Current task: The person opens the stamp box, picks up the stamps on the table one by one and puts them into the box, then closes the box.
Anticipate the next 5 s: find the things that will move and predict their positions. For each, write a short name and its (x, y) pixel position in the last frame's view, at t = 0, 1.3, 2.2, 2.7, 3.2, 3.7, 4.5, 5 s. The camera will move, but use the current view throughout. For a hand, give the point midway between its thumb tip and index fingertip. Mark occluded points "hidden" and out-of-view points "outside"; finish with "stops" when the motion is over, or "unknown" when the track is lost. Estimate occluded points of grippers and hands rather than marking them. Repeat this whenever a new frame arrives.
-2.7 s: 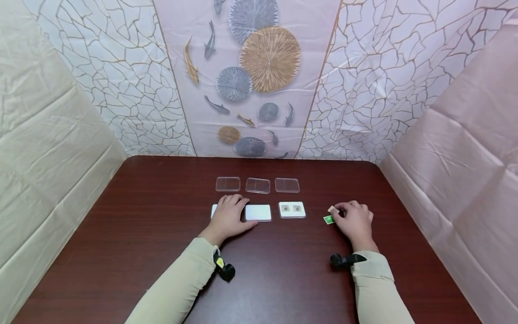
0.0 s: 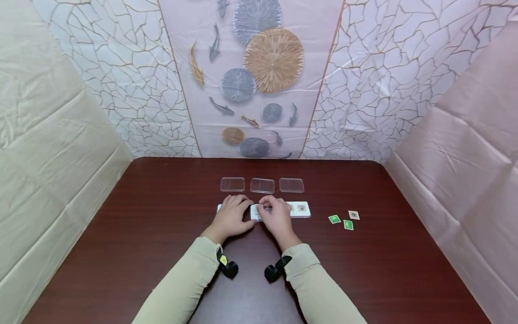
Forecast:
beige postage stamp: (354, 215) (354, 215) (354, 215) (353, 213) (352, 212) (353, 208) (354, 207) (321, 204)
right hand: (265, 204) (276, 199) (359, 209) (357, 210) (357, 211) (359, 207) (358, 203) (326, 202)

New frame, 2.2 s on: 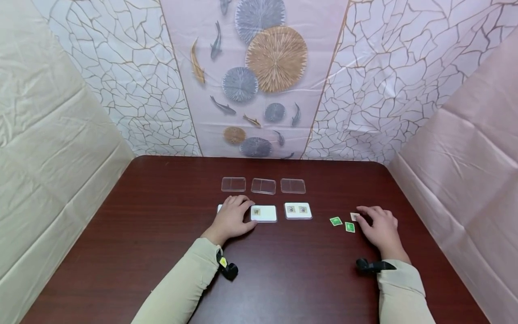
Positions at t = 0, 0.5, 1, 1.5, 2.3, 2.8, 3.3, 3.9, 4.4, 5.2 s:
beige postage stamp: (355, 217) (355, 215) (355, 214) (355, 210) (357, 209) (323, 206) (278, 209) (269, 211) stops
left hand: (260, 212) (260, 212) (260, 212) (260, 212) (261, 212) (260, 212) (260, 212) (260, 212) (260, 211) (240, 209)
right hand: (362, 212) (360, 213) (359, 213) (361, 210) (360, 206) (328, 203) (284, 206) (273, 207) (276, 203) (338, 208)

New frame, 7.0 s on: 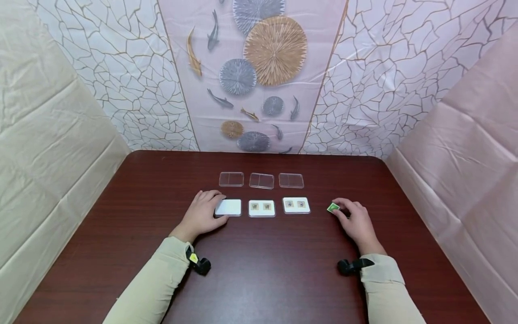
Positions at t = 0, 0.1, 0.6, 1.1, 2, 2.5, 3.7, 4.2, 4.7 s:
green postage stamp: (333, 208) (330, 205) (311, 198) (282, 195) (232, 202) (221, 205) stops
right hand: (338, 205) (335, 203) (314, 194) (288, 191) (238, 199) (227, 202) (261, 201) (326, 204) (352, 214)

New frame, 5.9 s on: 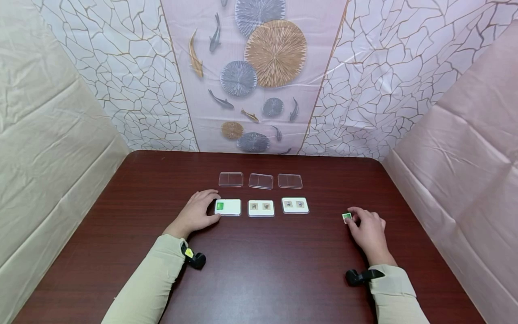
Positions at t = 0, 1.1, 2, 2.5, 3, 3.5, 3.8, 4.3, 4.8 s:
green postage stamp: (347, 217) (316, 201) (262, 199) (238, 203) (231, 205) stops
right hand: (351, 213) (322, 198) (267, 197) (242, 200) (235, 203) (235, 201) (236, 201) (237, 199) (244, 176)

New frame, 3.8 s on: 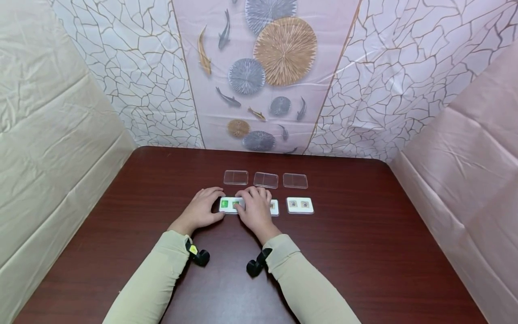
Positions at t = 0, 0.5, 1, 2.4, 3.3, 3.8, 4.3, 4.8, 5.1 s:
clear plastic lid: (236, 177) (236, 177) (236, 177) (236, 180) (233, 201) stops
right hand: (241, 200) (242, 197) (250, 175) (245, 181) (243, 201) (244, 204) stops

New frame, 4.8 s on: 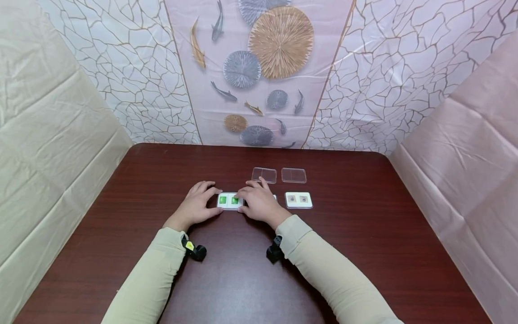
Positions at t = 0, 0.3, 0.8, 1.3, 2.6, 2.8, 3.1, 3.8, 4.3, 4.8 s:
clear plastic lid: (264, 176) (264, 176) (264, 176) (263, 175) (264, 180) (264, 183) (265, 188) (264, 197) (264, 201) (265, 202)
left hand: (228, 200) (227, 200) (229, 197) (246, 196) (260, 200) stops
right hand: (242, 203) (242, 203) (246, 186) (270, 172) (271, 181) (272, 184) (273, 189) (273, 198) (272, 202) (272, 203)

